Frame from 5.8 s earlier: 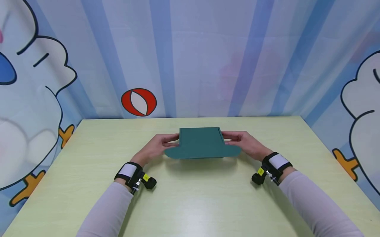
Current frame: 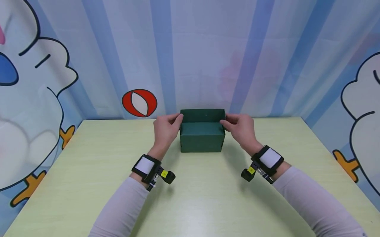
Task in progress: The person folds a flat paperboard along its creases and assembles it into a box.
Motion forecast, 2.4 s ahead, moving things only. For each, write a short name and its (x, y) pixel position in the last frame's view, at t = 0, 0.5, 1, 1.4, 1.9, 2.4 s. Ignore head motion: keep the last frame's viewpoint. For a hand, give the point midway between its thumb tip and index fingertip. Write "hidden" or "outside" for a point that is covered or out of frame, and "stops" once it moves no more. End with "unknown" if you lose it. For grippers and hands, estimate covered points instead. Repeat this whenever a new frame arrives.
left hand: (183, 114) (182, 116) (182, 116) (182, 117) (182, 121) (184, 124)

